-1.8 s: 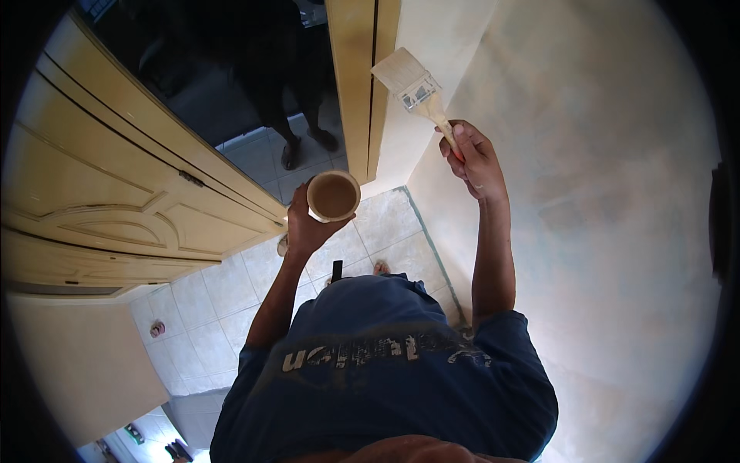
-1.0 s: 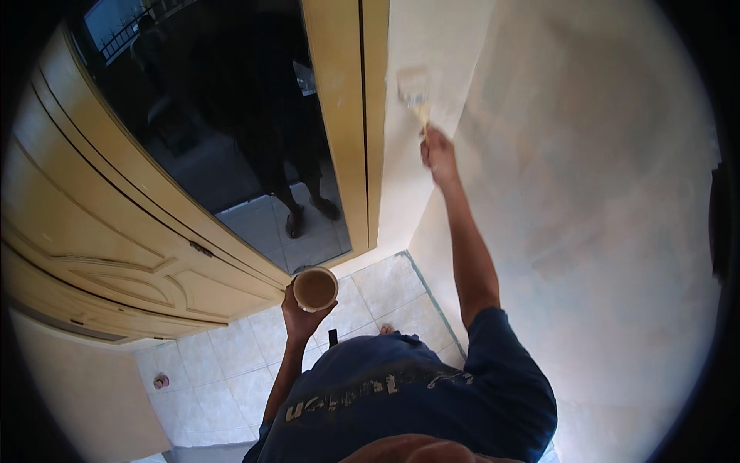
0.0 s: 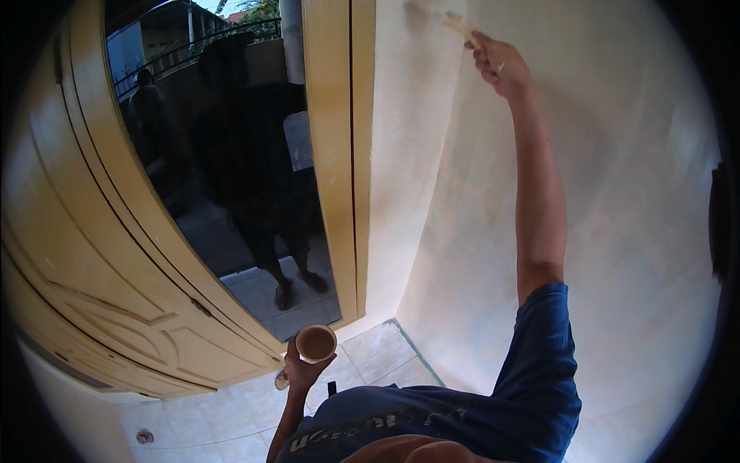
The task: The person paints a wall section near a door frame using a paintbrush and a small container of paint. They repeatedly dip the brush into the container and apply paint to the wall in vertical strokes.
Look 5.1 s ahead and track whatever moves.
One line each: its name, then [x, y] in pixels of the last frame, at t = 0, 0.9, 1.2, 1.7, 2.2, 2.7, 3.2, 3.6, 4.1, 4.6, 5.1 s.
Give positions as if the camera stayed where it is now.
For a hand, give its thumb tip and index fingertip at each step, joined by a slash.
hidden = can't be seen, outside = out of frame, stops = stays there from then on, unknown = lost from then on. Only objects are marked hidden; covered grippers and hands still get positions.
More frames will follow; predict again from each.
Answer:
wooden paintbrush with orange-tipped handle: [456, 24] [404, 250] [403, 302] [410, 326] [406, 296] [359, 303] [332, 319] [328, 323] [327, 320] [332, 317] [340, 309]
small round paint cup: [316, 344] [314, 343] [320, 342] [326, 342] [329, 332] [331, 330] [335, 331] [334, 332] [331, 332] [324, 333] [314, 333]
left hand: [333, 356]/[306, 333] [333, 356]/[304, 332] [337, 355]/[310, 330] [343, 354]/[316, 330] [345, 345]/[316, 321] [347, 342]/[319, 316] [348, 344]/[327, 318] [348, 344]/[325, 318] [345, 345]/[322, 318] [342, 345]/[315, 320] [334, 343]/[305, 320]
right hand: [474, 29]/[467, 46] [413, 259]/[411, 272] [411, 310]/[411, 317] [427, 331]/[426, 332] [438, 303]/[434, 302] [377, 290]/[377, 288] [339, 314]/[338, 306] [332, 322]/[332, 313] [331, 315]/[332, 308] [336, 307]/[339, 300] [361, 293]/[362, 289]

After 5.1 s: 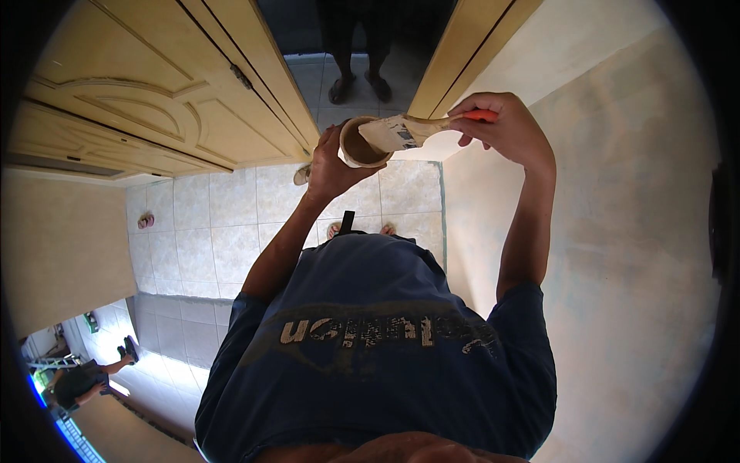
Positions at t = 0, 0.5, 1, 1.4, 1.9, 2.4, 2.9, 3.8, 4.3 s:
wooden paintbrush with orange-tipped handle: [416, 130] [446, 136] [542, 87] hidden hidden hidden hidden hidden [638, 15]
small round paint cup: [364, 144] [379, 124] [473, 51] [472, 67] [399, 102] [388, 105] [398, 116] [393, 127] [388, 128]
left hand: [382, 164]/[360, 123] [395, 148]/[371, 106] [491, 79]/[473, 38] [489, 94]/[469, 50] [419, 123]/[395, 87] [407, 126]/[384, 92] [413, 138]/[394, 102] [409, 148]/[389, 112] [403, 152]/[383, 115]
right hand: [453, 124]/[454, 120] [480, 164]/[473, 150] [550, 126]/[548, 113] unknown

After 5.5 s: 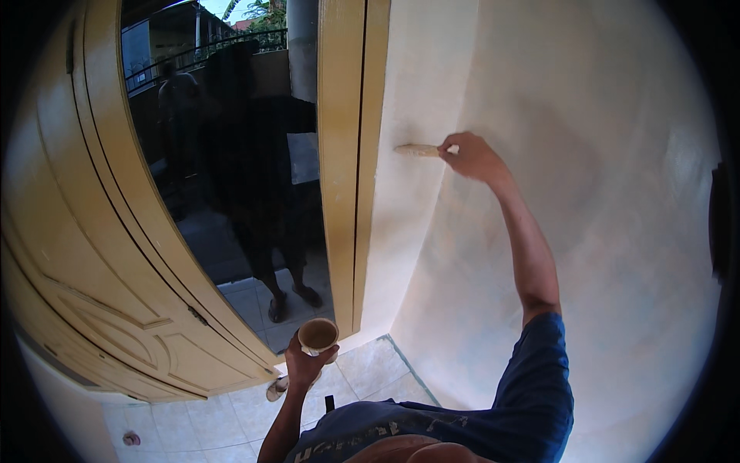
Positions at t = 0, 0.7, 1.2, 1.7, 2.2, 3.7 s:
wooden paintbrush with orange-tipped handle: [424, 150] hidden hidden [441, 70] hidden [401, 275]
small round paint cup: [318, 337] [312, 331] [310, 332] [314, 338] [319, 336] [315, 356]
left hand: [336, 349]/[311, 329] [331, 340]/[305, 323] [328, 342]/[304, 325] [333, 348]/[308, 329] [337, 346]/[312, 328] [332, 368]/[308, 347]
right hand: [445, 153]/[445, 151] outside outside [457, 87]/[461, 83] outside [409, 284]/[412, 281]

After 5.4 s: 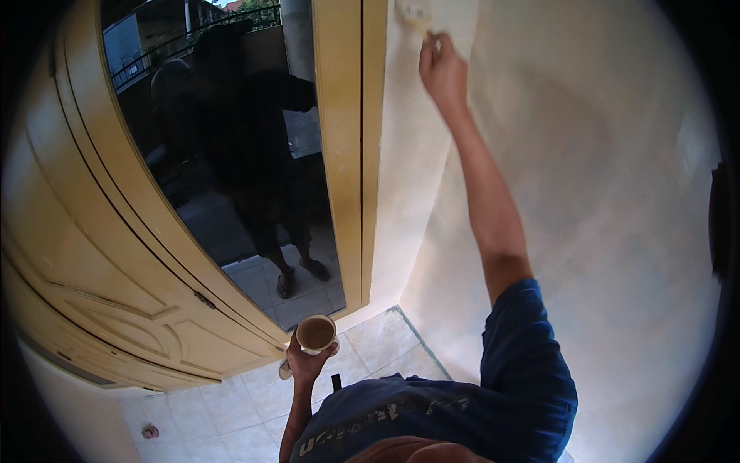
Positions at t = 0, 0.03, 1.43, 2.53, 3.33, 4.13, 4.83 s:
wooden paintbrush with orange-tipped handle: [419, 21] [416, 42] [431, 130] [411, 231] [431, 52] [402, 246] [427, 2]
right hand: [424, 44]/[428, 41] [425, 66]/[428, 62] [444, 132]/[446, 129] [420, 244]/[423, 241] [435, 69]/[441, 68] [408, 258]/[412, 255] outside/[449, 1]

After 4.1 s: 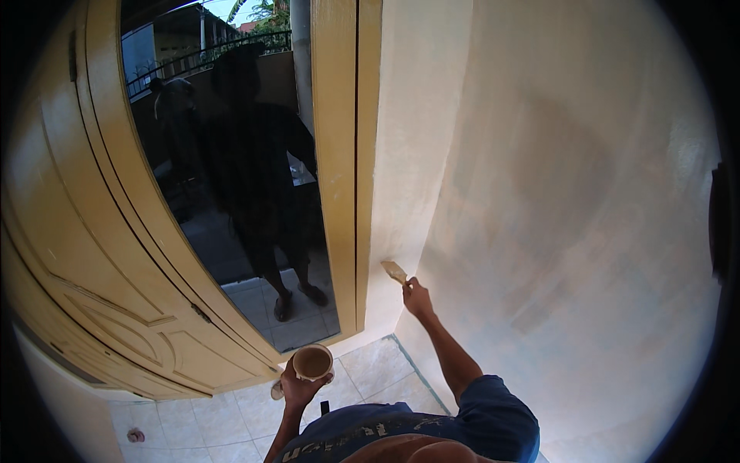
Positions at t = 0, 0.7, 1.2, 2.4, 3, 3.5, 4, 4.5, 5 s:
wooden paintbrush with orange-tipped handle: [398, 274] [425, 37] hidden hidden [426, 107] [352, 308] [315, 334] [308, 346] [312, 336]
small round paint cup: [312, 363] [299, 354] [290, 344] [303, 354] [307, 350] [311, 342] [317, 347] stops
left hand: [332, 375]/[306, 354] [317, 365]/[293, 346] [308, 355]/[286, 336] [321, 366]/[297, 346] [325, 365]/[297, 340] [329, 356]/[300, 329] [333, 361]/[308, 333] stops
right hand: [403, 286]/[407, 283] [444, 31]/[446, 36] outside [443, 5]/[444, 3] [436, 121]/[445, 115] [384, 301]/[385, 306] [329, 321]/[335, 315] [319, 333]/[323, 329] [326, 318]/[333, 314]

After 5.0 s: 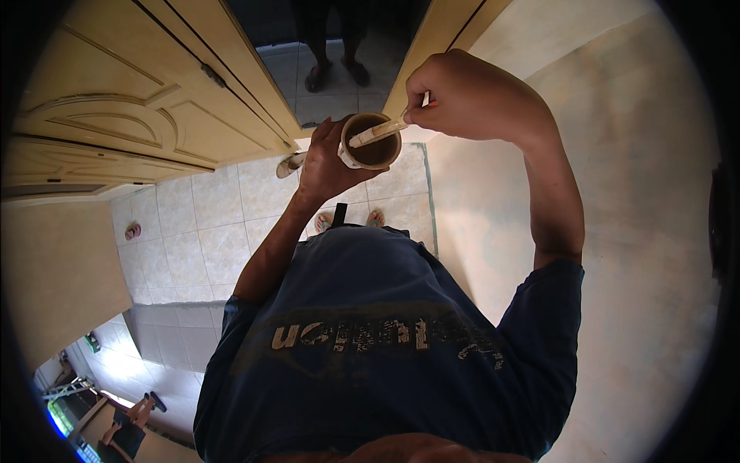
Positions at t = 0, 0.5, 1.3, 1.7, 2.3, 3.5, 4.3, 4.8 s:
wooden paintbrush with orange-tipped handle: [382, 131] [379, 142] [430, 130] [455, 126] [467, 129] [450, 135] [477, 116] [505, 112]
small round paint cup: [370, 142] [379, 142] [382, 135] [391, 122] [399, 121] [386, 122] [409, 90] [425, 72]
left hand: [381, 168]/[366, 123] [388, 168]/[375, 119] [392, 164]/[378, 113] [406, 153]/[388, 100] [411, 152]/[392, 101] [401, 149]/[385, 102] [421, 119]/[407, 71] [435, 100]/[429, 55]
right hand: [415, 113]/[427, 111] [407, 129]/[410, 125] [472, 124]/[477, 133] [501, 134]/[496, 145] [507, 145]/[499, 153] [486, 155]/[479, 160] [509, 151]/[494, 155] [531, 156]/[508, 151]

